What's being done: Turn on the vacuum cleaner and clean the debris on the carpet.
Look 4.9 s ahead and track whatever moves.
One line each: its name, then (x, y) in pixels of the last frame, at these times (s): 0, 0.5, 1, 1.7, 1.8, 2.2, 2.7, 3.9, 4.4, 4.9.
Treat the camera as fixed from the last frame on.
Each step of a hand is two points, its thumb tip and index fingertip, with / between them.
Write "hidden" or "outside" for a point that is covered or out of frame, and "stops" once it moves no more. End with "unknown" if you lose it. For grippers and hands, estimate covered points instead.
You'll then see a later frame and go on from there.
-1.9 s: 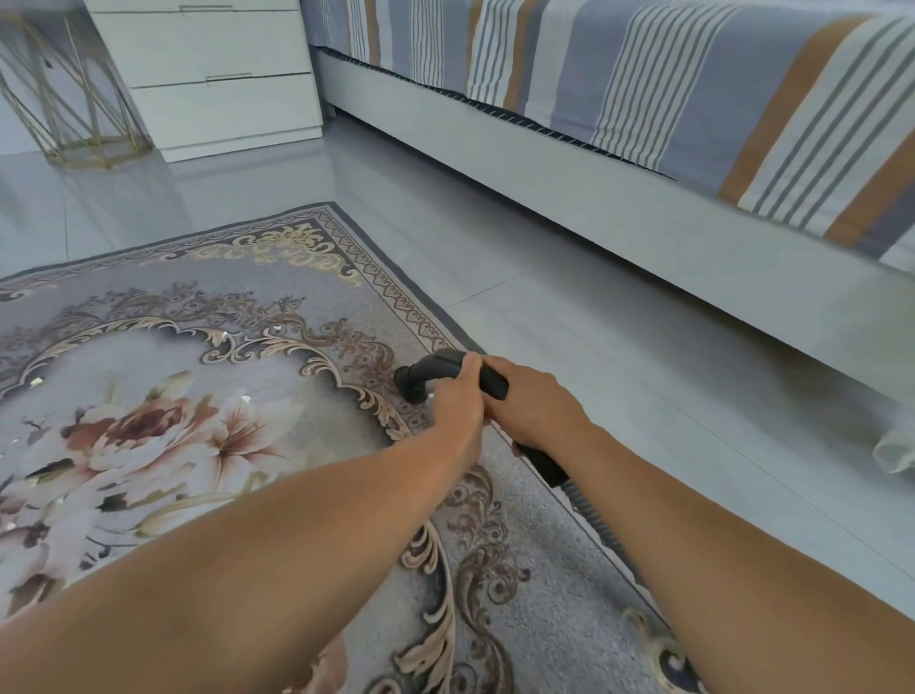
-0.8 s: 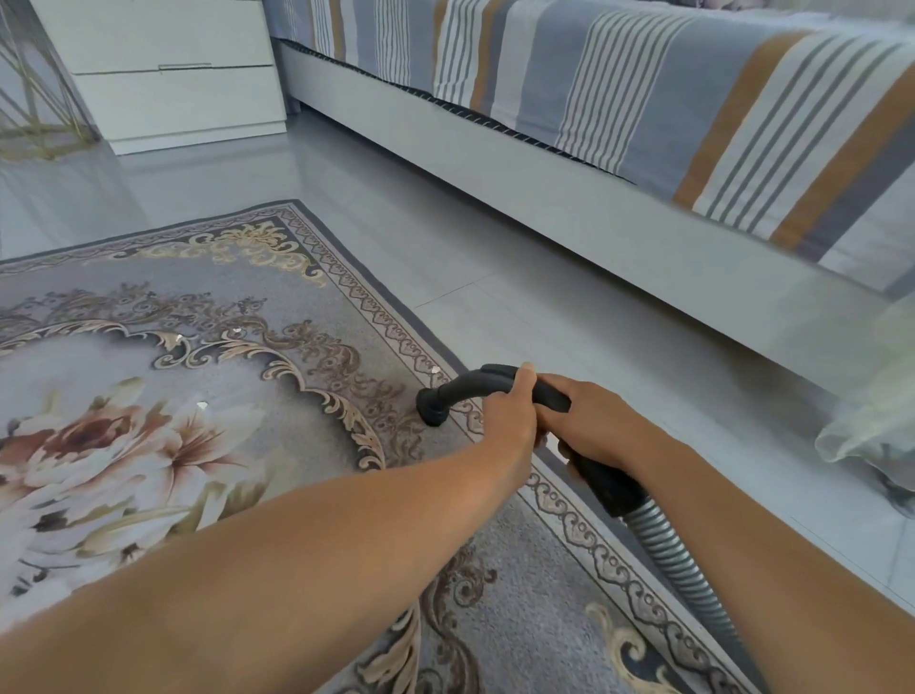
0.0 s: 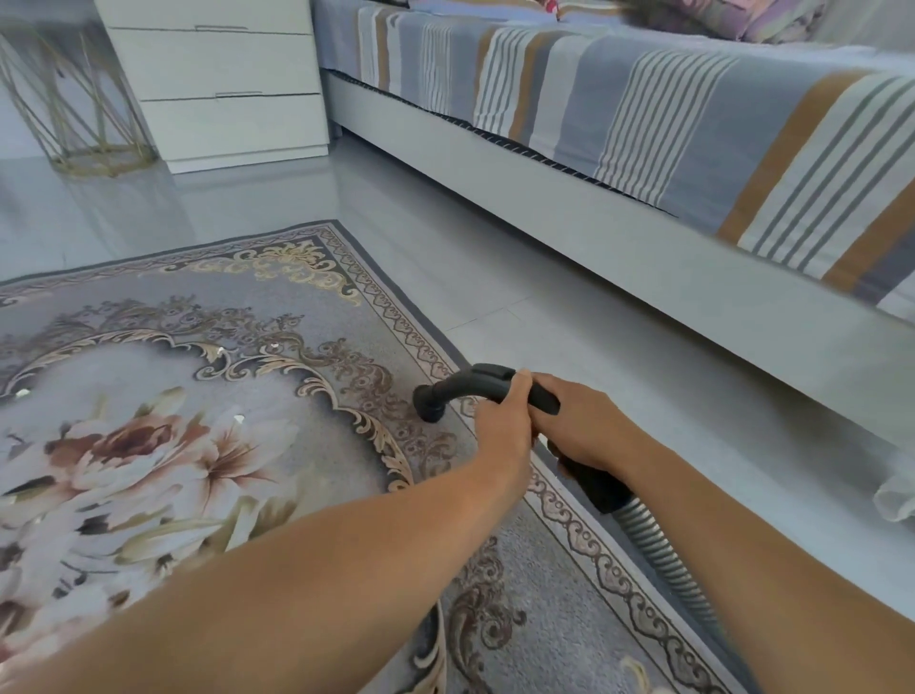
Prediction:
black vacuum handle with nozzle and grey hose: (529, 392) (297, 385) (316, 362) (274, 327) (264, 326) (257, 338) (327, 374) outside hidden outside
left hand: (526, 377)/(530, 392) (287, 370)/(303, 387) (306, 340)/(318, 351) (263, 308)/(277, 318) (248, 305)/(268, 312) (236, 323)/(252, 331) (310, 359)/(319, 359) outside outside outside
right hand: (520, 399)/(509, 380) (270, 389)/(268, 366) (299, 373)/(298, 333) (262, 323)/(271, 296) (249, 321)/(257, 294) (239, 338)/(242, 310) (321, 380)/(323, 344) outside unknown

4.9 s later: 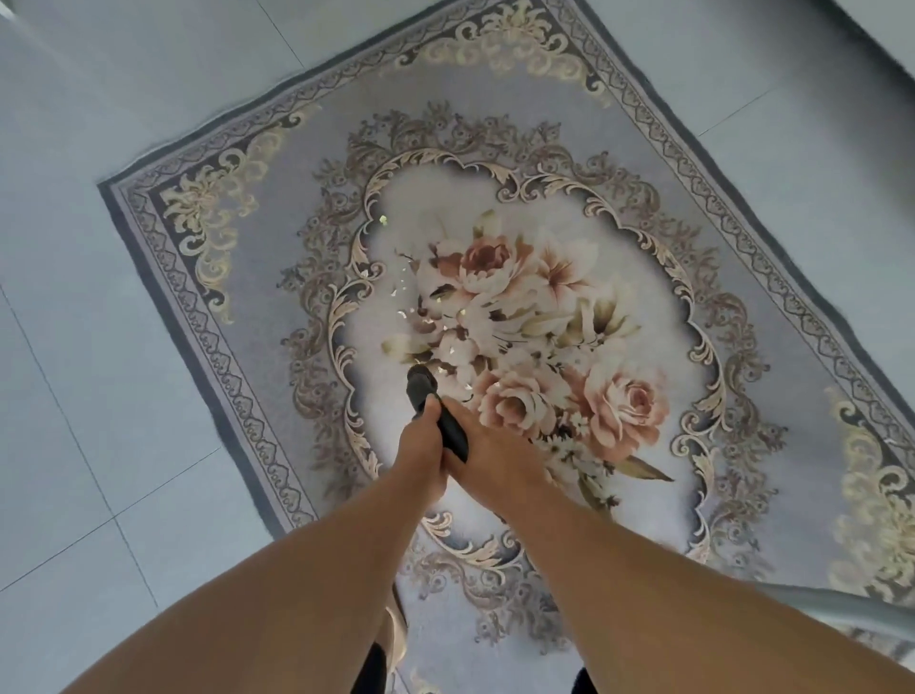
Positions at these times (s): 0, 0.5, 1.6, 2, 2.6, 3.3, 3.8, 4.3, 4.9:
black vacuum handle with nozzle and grey hose: (448, 425) (459, 417) (462, 406) (497, 399) (583, 388) (569, 419) (568, 396) (556, 408) (487, 342)
left hand: (438, 398)/(456, 409) (436, 388)/(457, 400) (440, 367)/(460, 397) (476, 358)/(479, 390) (569, 346)/(542, 382) (548, 386)/(525, 404) (547, 356)/(532, 383) (547, 376)/(546, 403) (481, 323)/(490, 338)
right hand: (436, 437)/(441, 385) (473, 416)/(445, 372) (464, 412)/(454, 362) (501, 405)/(494, 355) (588, 400)/(589, 350) (577, 446)/(574, 381) (579, 414)/(570, 355) (558, 421)/(562, 371) (490, 358)/(499, 316)

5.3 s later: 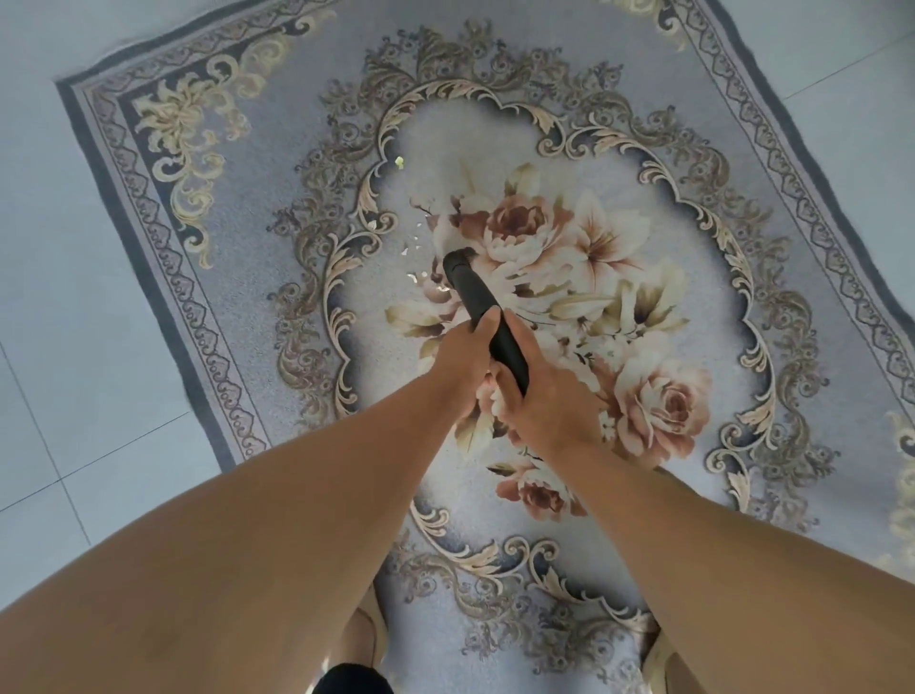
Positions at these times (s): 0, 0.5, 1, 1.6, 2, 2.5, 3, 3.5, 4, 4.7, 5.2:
black vacuum handle with nozzle and grey hose: (499, 338) (499, 366) (486, 368) (457, 430) (432, 333) (476, 349) (382, 277) (414, 224) (488, 175) (442, 188) (437, 239)
left hand: (496, 312)/(506, 331) (492, 340)/(502, 358) (476, 345)/(491, 358) (444, 406)/(466, 410) (417, 309)/(441, 325) (466, 326)/(481, 339) (375, 246)/(394, 271) (400, 193)/(419, 220) (471, 144)/(485, 175) (430, 152)/(442, 189) (419, 205)/(433, 230)
right hand: (498, 359)/(514, 305) (497, 390)/(511, 334) (485, 394)/(498, 335) (461, 454)/(458, 392) (435, 354)/(437, 295) (476, 374)/(486, 312) (379, 291)/(384, 229) (414, 228)/(414, 177) (488, 177)/(492, 122) (436, 188)/(452, 143) (432, 246)/(443, 189)

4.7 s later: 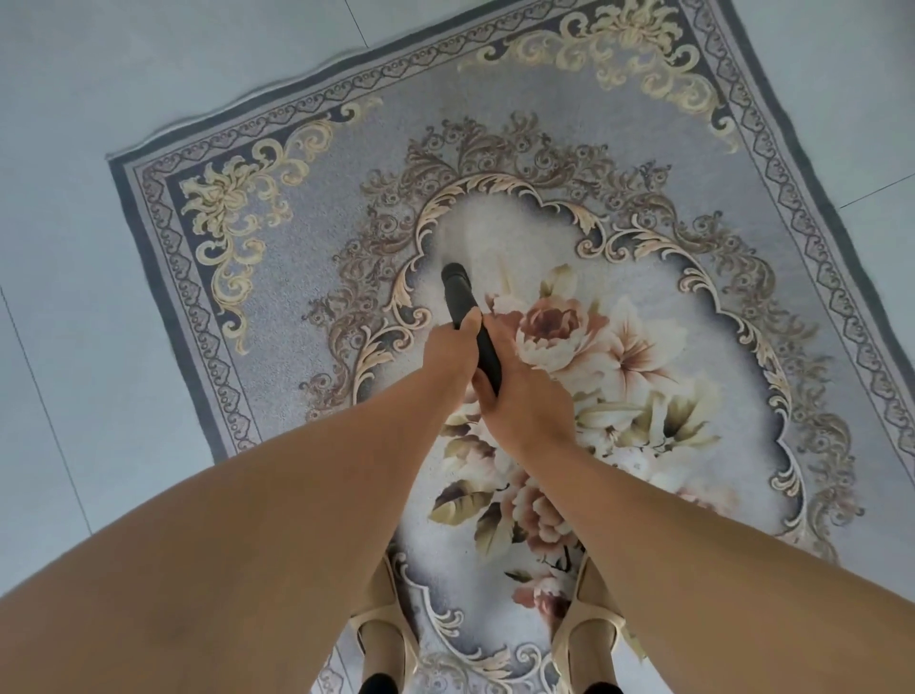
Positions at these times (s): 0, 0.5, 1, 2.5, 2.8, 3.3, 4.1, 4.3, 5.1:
black vacuum handle with nozzle and grey hose: (483, 348) (475, 402) (510, 440) (485, 501) (527, 498) (564, 538) outside outside outside
left hand: (473, 308)/(482, 337) (459, 363)/(470, 378) (490, 403)/(501, 416) (482, 506)/(493, 507) (509, 480)/(519, 490) (546, 530)/(559, 536) outside outside outside
right hand: (478, 359)/(497, 309) (471, 420)/(485, 360) (506, 461)/(521, 396) (509, 547)/(466, 484) (519, 526)/(532, 465) (554, 549)/(567, 504) outside outside outside

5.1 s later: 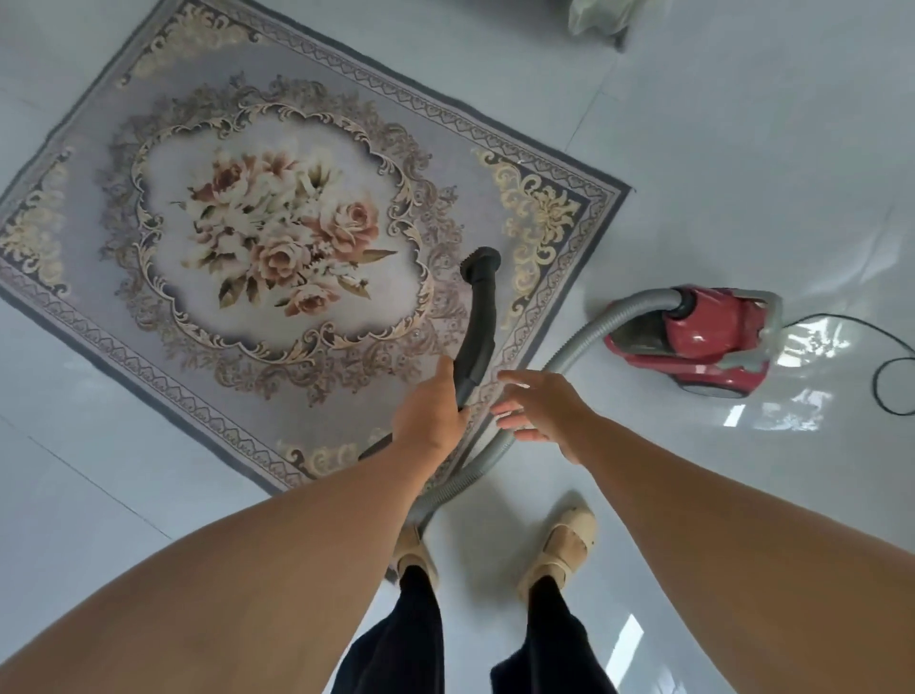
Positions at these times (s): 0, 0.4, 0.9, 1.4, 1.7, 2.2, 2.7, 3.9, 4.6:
black vacuum handle with nozzle and grey hose: (465, 369) (577, 342) (600, 303) (478, 363) (419, 376) (416, 386) (410, 397) (417, 420) (426, 411)
left hand: (467, 403)/(451, 371) (561, 369)/(559, 335) (605, 318)/(590, 285) (485, 372)/(474, 365) (429, 382)/(422, 377) (423, 393)/(418, 390) (420, 406)/(419, 405) (430, 426)/(427, 425) (438, 417)/(435, 413)
right hand: (510, 390)/(499, 376) (661, 373)/(645, 370) (681, 348)/(660, 345) (520, 349)/(506, 349) (493, 365)/(490, 375) (475, 368)/(468, 368) (477, 370)/(471, 371) (482, 376)/(476, 377) (487, 379)/(480, 377)

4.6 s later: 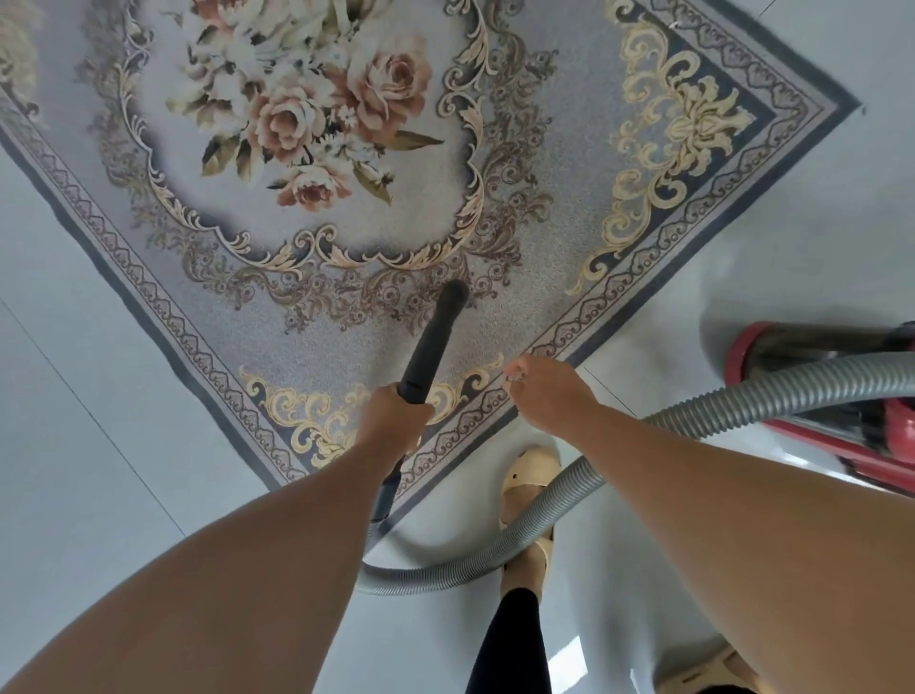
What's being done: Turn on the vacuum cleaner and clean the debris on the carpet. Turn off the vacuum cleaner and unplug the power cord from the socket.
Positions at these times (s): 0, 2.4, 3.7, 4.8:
black vacuum handle with nozzle and grey hose: (409, 398) outside outside outside
left hand: (424, 412)/(422, 404) outside outside outside/(900, 229)
right hand: (516, 375)/(506, 366) outside outside outside

